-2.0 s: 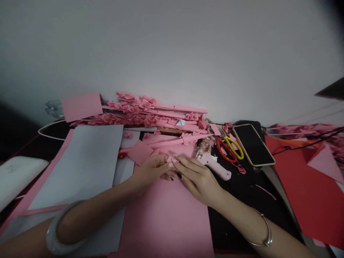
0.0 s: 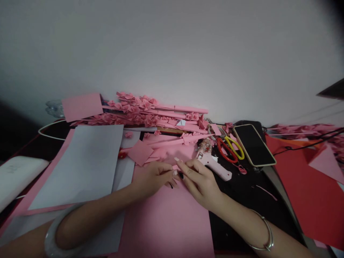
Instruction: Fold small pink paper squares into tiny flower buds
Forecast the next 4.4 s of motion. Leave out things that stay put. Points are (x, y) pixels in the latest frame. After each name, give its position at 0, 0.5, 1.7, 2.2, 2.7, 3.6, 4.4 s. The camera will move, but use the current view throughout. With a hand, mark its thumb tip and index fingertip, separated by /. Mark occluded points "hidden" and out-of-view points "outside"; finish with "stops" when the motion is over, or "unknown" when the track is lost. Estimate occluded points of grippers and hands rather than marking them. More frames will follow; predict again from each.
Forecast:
small folded pink paper piece: (176, 169) (178, 165) (178, 164) (178, 164) (178, 165) (179, 169) (180, 182)
left hand: (178, 173)/(179, 182) (179, 172)/(181, 179) (180, 171)/(180, 178) (180, 171)/(182, 177) (181, 172)/(182, 178) (179, 171)/(182, 181) (180, 184)/(183, 195)
right hand: (186, 175)/(175, 161) (185, 176)/(173, 167) (183, 174)/(172, 165) (186, 175)/(173, 165) (188, 176)/(172, 166) (189, 168)/(183, 155) (182, 177)/(189, 190)

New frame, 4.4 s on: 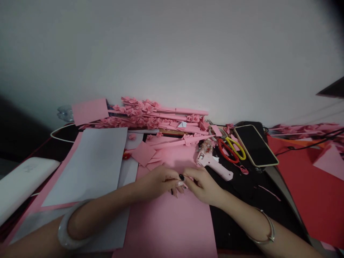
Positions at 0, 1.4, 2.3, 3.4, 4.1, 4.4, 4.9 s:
small folded pink paper piece: (181, 181) (179, 171) (177, 172) (178, 174) (181, 175) (180, 183) (182, 175)
left hand: (181, 183)/(184, 194) (183, 175)/(176, 178) (182, 174)/(174, 176) (182, 174)/(176, 178) (183, 176)/(180, 183) (186, 188)/(181, 192) (182, 178)/(176, 182)
right hand: (183, 176)/(191, 189) (191, 167)/(186, 171) (185, 176)/(178, 175) (186, 179)/(175, 176) (189, 167)/(187, 169) (182, 180)/(187, 190) (188, 167)/(188, 173)

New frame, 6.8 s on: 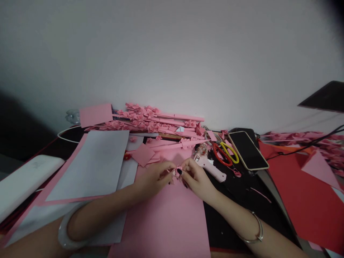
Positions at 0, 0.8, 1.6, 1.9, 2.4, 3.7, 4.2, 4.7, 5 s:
small folded pink paper piece: (177, 172) (176, 173) (175, 174) (176, 180) (174, 169) (176, 172) (174, 171) (173, 168) (176, 170)
left hand: (173, 173)/(176, 179) (174, 174)/(171, 180) (177, 179)/(175, 170) (177, 183)/(176, 172) (174, 169)/(174, 164) (178, 170)/(177, 174) (175, 167)/(175, 170) (176, 170)/(176, 170) (178, 173)/(179, 176)
right hand: (180, 170)/(182, 172) (177, 176)/(182, 185) (178, 173)/(184, 185) (177, 177)/(184, 188) (181, 173)/(176, 164) (183, 170)/(174, 167) (184, 177)/(171, 167) (188, 170)/(172, 165) (184, 168)/(179, 166)

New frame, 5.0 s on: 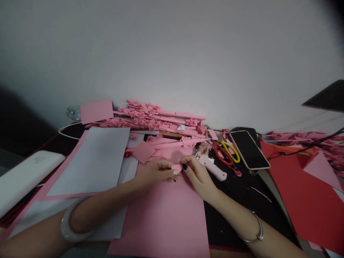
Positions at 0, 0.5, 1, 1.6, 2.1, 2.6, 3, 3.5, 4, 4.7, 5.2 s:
small folded pink paper piece: (176, 168) (178, 177) (177, 172) (177, 171) (176, 171) (177, 176) (179, 176) (180, 174) (179, 179) (177, 175) (175, 170)
left hand: (179, 171)/(179, 175) (183, 183)/(180, 189) (181, 175)/(178, 185) (180, 172)/(175, 184) (180, 171)/(175, 182) (179, 178)/(176, 186) (182, 177)/(178, 186) (180, 174)/(178, 183) (182, 181)/(177, 189) (182, 179)/(173, 183) (180, 172)/(170, 177)
right hand: (185, 166)/(180, 164) (181, 172)/(185, 182) (183, 171)/(171, 165) (184, 171)/(173, 166) (183, 172)/(174, 166) (177, 174)/(176, 176) (188, 168)/(175, 176) (189, 167)/(176, 175) (179, 174)/(184, 184) (186, 165)/(182, 171) (187, 168)/(179, 170)

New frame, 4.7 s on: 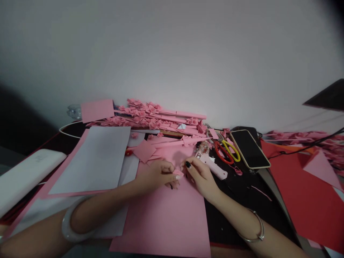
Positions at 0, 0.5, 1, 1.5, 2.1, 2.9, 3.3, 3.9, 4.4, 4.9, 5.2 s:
small folded pink paper piece: (178, 173) (176, 168) (175, 169) (177, 168) (179, 170) (180, 175) (179, 182) (177, 172) (177, 181) (178, 177) (179, 168)
left hand: (183, 178)/(174, 181) (181, 171)/(171, 175) (180, 170)/(172, 175) (181, 171)/(172, 176) (182, 173)/(179, 180) (183, 180)/(181, 184) (185, 189)/(180, 191) (178, 176)/(171, 184) (170, 187)/(170, 186) (177, 182)/(175, 180) (177, 170)/(176, 166)
right hand: (187, 164)/(183, 169) (188, 166)/(180, 169) (189, 170)/(177, 167) (191, 164)/(179, 169) (193, 167)/(177, 171) (182, 171)/(185, 179) (179, 178)/(188, 190) (182, 172)/(192, 183) (176, 186)/(186, 189) (182, 176)/(186, 184) (183, 169)/(182, 182)

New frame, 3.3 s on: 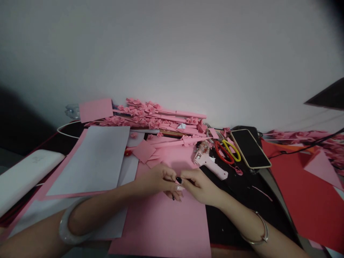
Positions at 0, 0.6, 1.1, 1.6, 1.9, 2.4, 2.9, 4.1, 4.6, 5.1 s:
small folded pink paper piece: (179, 183) (177, 173) (176, 181) (178, 178) (179, 169) (178, 167) (178, 168) (174, 165) (177, 175) (179, 175)
left hand: (185, 190)/(180, 192) (178, 177)/(171, 184) (170, 188)/(170, 187) (177, 183)/(175, 181) (177, 171)/(176, 166) (179, 166)/(181, 171) (179, 166)/(180, 172) (178, 168)/(176, 172) (180, 175)/(178, 181) (183, 178)/(181, 188)
right hand: (179, 179)/(188, 191) (182, 172)/(192, 184) (176, 187)/(186, 189) (182, 176)/(187, 185) (183, 170)/(182, 183) (184, 169)/(181, 167) (186, 169)/(176, 164) (185, 180)/(174, 161) (181, 171)/(184, 178) (183, 168)/(178, 167)

